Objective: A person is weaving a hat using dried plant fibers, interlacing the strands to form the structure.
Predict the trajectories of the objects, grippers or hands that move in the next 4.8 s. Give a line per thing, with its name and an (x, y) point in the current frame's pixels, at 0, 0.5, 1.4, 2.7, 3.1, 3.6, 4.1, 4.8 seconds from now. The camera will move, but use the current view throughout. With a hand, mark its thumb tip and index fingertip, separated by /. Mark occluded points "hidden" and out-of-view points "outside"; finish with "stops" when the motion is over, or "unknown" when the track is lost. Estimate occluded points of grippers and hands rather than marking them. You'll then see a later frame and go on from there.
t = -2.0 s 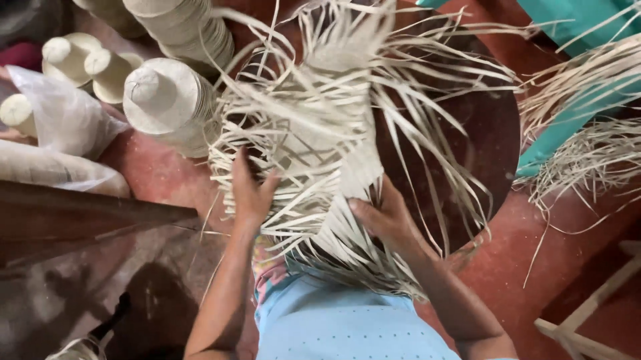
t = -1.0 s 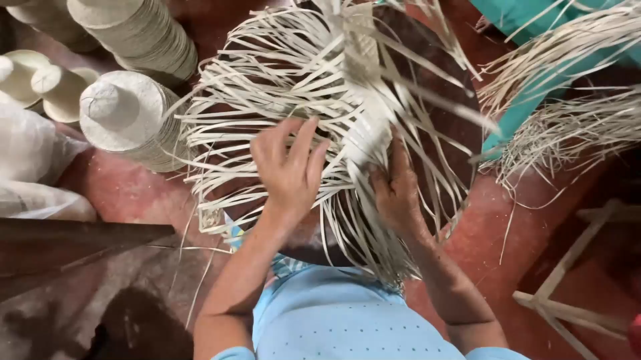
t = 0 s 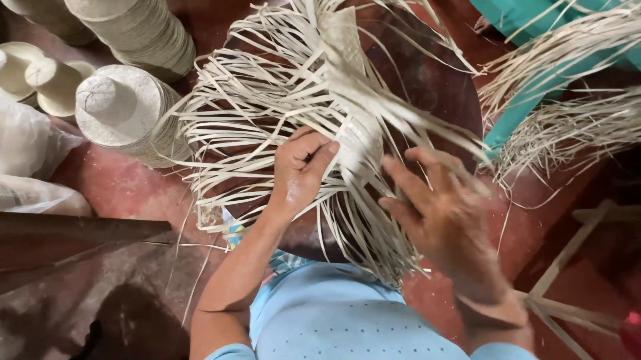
partly woven straw hat with loose strands: (351, 120) (343, 131) (344, 129) (357, 135) (353, 131) (349, 131) (351, 131) (358, 136)
left hand: (336, 145)/(337, 158) (346, 144)/(351, 146) (342, 139)/(344, 149) (347, 143)/(352, 145) (359, 149)/(359, 157) (344, 141)/(348, 152) (356, 134)/(361, 149) (361, 141)/(363, 152)
right hand: (378, 199)/(384, 158) (340, 133)/(349, 143) (345, 139)/(355, 137) (378, 174)/(373, 179) (365, 136)/(352, 143) (349, 129)/(372, 140) (357, 162)/(372, 158) (396, 185)/(409, 190)

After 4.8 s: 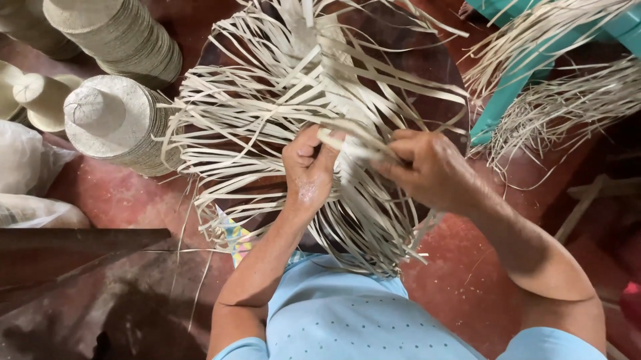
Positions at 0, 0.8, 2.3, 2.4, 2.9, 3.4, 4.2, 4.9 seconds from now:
left hand: (342, 129)/(346, 140) (349, 138)/(346, 147) (340, 126)/(341, 145) (342, 125)/(347, 136) (345, 132)/(346, 132) (339, 125)/(320, 157) (280, 95)/(287, 76) (202, 103)/(175, 108)
right hand: (382, 171)/(395, 175) (363, 127)/(373, 148) (360, 140)/(380, 141) (362, 141)/(388, 141) (364, 131)/(385, 148) (368, 123)/(428, 74) (383, 186)/(376, 191) (379, 181)/(373, 189)

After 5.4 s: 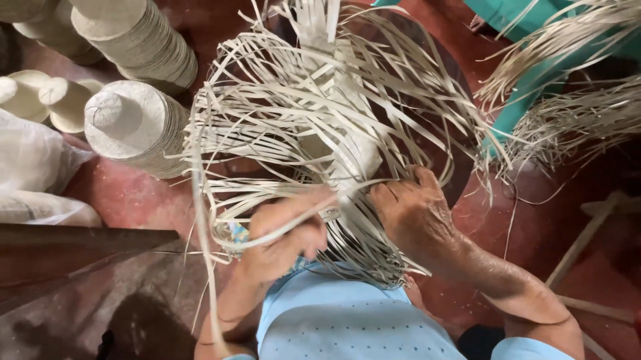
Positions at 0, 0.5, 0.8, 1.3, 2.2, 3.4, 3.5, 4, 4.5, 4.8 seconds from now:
partly woven straw hat with loose strands: (346, 138) (346, 135) (345, 132) (339, 131) (325, 134) (326, 132) (326, 133) (330, 145) (330, 142) (325, 136)
left hand: (315, 239)/(301, 169) (321, 173)/(317, 160) (353, 142)/(342, 147) (341, 142)/(336, 138) (333, 127)/(315, 138) (324, 117)/(328, 133) (331, 110)/(335, 123) (333, 132)/(339, 142) (352, 148)/(337, 177) (339, 142)/(322, 177)
right hand: (368, 196)/(377, 198) (362, 190)/(371, 185) (355, 202)/(370, 200) (363, 142)/(357, 144) (325, 117)/(320, 121) (337, 134)/(336, 129) (323, 152)/(316, 152) (319, 140)/(315, 126) (303, 26)/(330, 40) (344, 177)/(360, 132)

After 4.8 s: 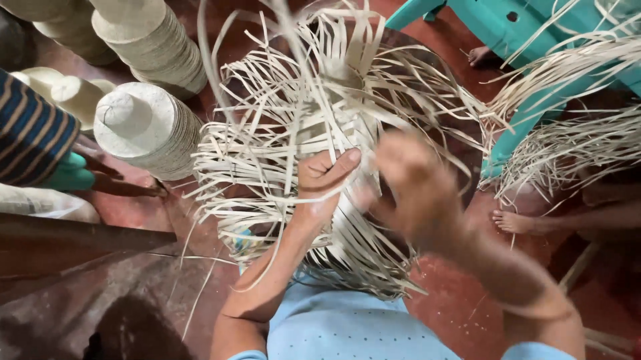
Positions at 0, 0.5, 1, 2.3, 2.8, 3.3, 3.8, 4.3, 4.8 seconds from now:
partly woven straw hat with loose strands: (343, 145) (342, 154) (334, 159) (330, 161) (329, 161) (330, 164) stops
left hand: (357, 152)/(338, 185) (345, 242)/(347, 243) (328, 180)/(328, 181) (333, 168)/(333, 173) (332, 166)/(338, 182) (337, 171)/(345, 182) (340, 172)/(349, 181) (353, 178)/(359, 181) (349, 185)/(348, 186)
right hand: (362, 185)/(378, 143) (348, 213)/(374, 198) (343, 221)/(363, 206) (330, 151)/(323, 160) (340, 179)/(341, 180) (371, 187)/(377, 199) (377, 198)/(382, 208) (375, 202)/(394, 214) (370, 179)/(367, 193)

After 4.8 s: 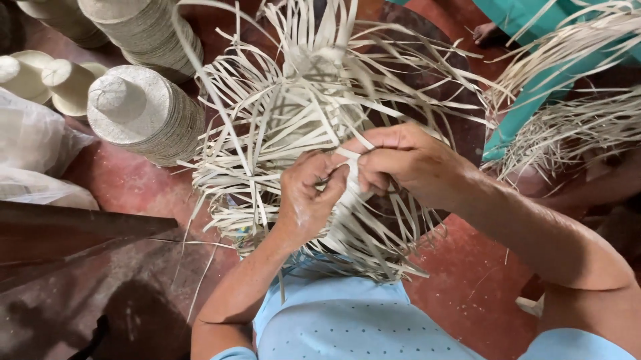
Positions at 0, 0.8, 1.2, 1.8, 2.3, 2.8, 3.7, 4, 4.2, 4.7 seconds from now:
partly woven straw hat with loose strands: (330, 150) (326, 148) (321, 148) (319, 151) (317, 146) (318, 148) (309, 147) (314, 146) stops
left hand: (347, 170)/(345, 170) (333, 159)/(336, 172) (333, 160)/(339, 165) (338, 156)/(332, 176) (340, 154)/(336, 169) (335, 156)/(327, 178) (317, 153)/(304, 181) (327, 149)/(309, 176) (333, 145)/(299, 174) (324, 152)/(312, 176)
right hand: (367, 163)/(364, 178) (336, 157)/(336, 151) (335, 148)/(335, 156) (358, 197)/(374, 192) (356, 169)/(367, 182) (341, 148)/(342, 137) (346, 165)/(358, 167) (402, 158)/(417, 140) (375, 249)/(360, 247) (421, 208)/(422, 209)

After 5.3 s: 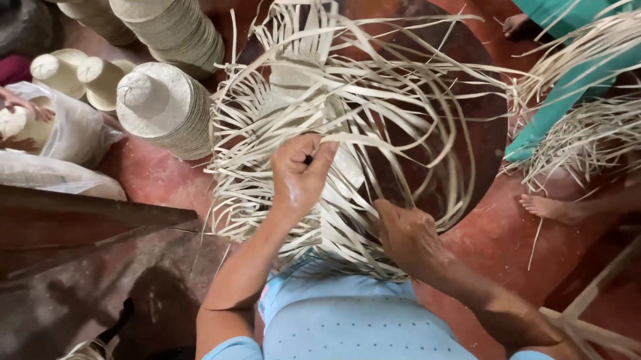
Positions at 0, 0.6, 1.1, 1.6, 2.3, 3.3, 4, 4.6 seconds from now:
partly woven straw hat with loose strands: (320, 148) (315, 143) (307, 155) (372, 128) (367, 115) (364, 124) (359, 134) (358, 134)
left hand: (331, 139)/(321, 161) (186, 99)/(151, 97) (186, 182)/(208, 184) (348, 72)/(316, 40) (330, 140)/(333, 126) (357, 120)/(346, 139) (358, 112)/(356, 122) (354, 120)/(346, 130)
right hand: (383, 220)/(377, 207) (366, 217)/(367, 205) (342, 232)/(344, 238) (382, 227)/(387, 200) (359, 190)/(374, 167) (346, 200)/(375, 175) (372, 125)/(365, 117) (364, 136)/(359, 129)

